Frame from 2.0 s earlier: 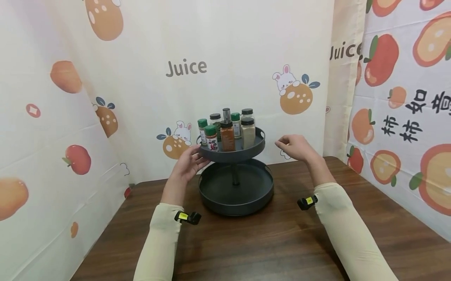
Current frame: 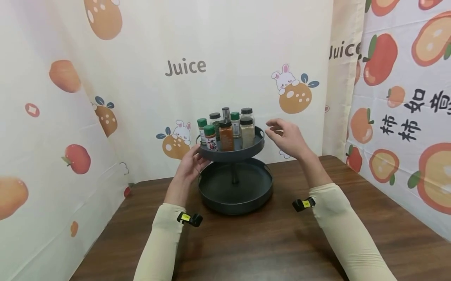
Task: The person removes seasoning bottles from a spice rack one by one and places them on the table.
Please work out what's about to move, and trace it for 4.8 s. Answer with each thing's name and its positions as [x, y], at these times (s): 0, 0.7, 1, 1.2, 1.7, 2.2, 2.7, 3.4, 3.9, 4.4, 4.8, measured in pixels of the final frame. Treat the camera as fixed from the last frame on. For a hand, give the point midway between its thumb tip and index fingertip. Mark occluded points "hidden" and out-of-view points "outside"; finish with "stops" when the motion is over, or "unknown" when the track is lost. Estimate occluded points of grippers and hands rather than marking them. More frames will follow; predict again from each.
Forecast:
black-lidded jar of beige powder: [247, 133] [247, 133] [247, 133] [247, 133] [247, 134] [247, 131] [248, 122] [246, 134] [237, 162] [225, 186] [220, 198]
right hand: [268, 127] [257, 124] [250, 124] [246, 124] [243, 125] [243, 123] [244, 113] [243, 125] [233, 154] [221, 178] [216, 192]

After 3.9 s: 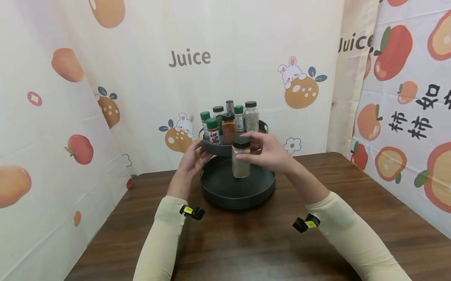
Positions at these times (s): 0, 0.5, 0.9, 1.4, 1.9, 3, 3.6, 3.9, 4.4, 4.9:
black-lidded jar of beige powder: [241, 158] [229, 181] [223, 193] [220, 202] [219, 205] stops
right hand: [237, 149] [225, 173] [219, 187] [215, 197] [214, 200] [216, 201] [221, 182] [223, 181] [231, 165] [237, 153]

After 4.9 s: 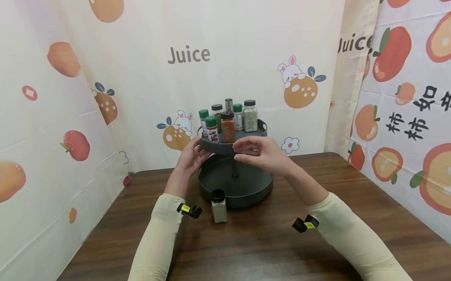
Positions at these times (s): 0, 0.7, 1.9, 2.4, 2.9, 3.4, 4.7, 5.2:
black-lidded jar of orange-red powder: [228, 128] [228, 128] [229, 128] [230, 128] [231, 129] [232, 129] [233, 123] [235, 120]
right hand: [236, 152] [233, 125] [231, 121] [232, 122] [232, 124] [227, 127] [229, 119] [231, 115]

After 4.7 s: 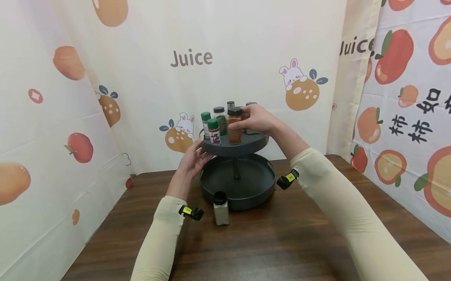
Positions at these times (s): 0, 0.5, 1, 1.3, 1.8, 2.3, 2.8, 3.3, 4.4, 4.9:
black-lidded jar of orange-red powder: [235, 126] [237, 122] [242, 134] [242, 145] [240, 163] [242, 181] [240, 194] [238, 199] [235, 208] [235, 210]
right hand: [231, 121] [233, 117] [238, 131] [238, 142] [236, 160] [237, 180] [234, 193] [233, 198] [230, 208] [231, 211]

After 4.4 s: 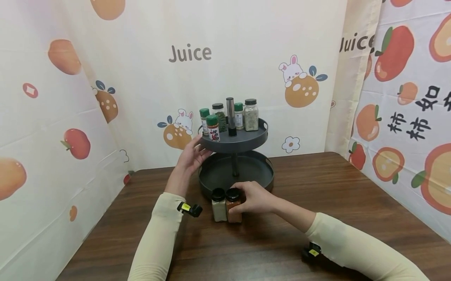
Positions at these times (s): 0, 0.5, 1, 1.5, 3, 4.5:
right hand: [229, 205] [230, 208] [229, 207] [230, 203] [238, 156] [230, 128]

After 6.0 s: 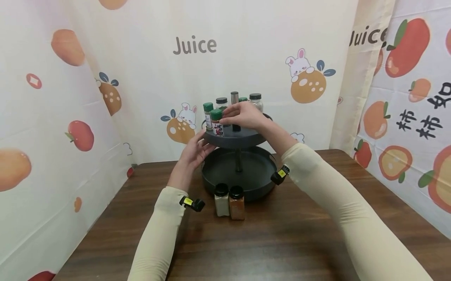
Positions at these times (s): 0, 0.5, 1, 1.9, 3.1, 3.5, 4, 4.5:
green-capped bottle with red and white label: [217, 123] [217, 123] [217, 123] [218, 122] [227, 120] [232, 138] [241, 157] [241, 166]
right hand: [221, 117] [219, 120] [214, 122] [214, 124] [221, 121] [228, 140] [236, 159] [237, 169]

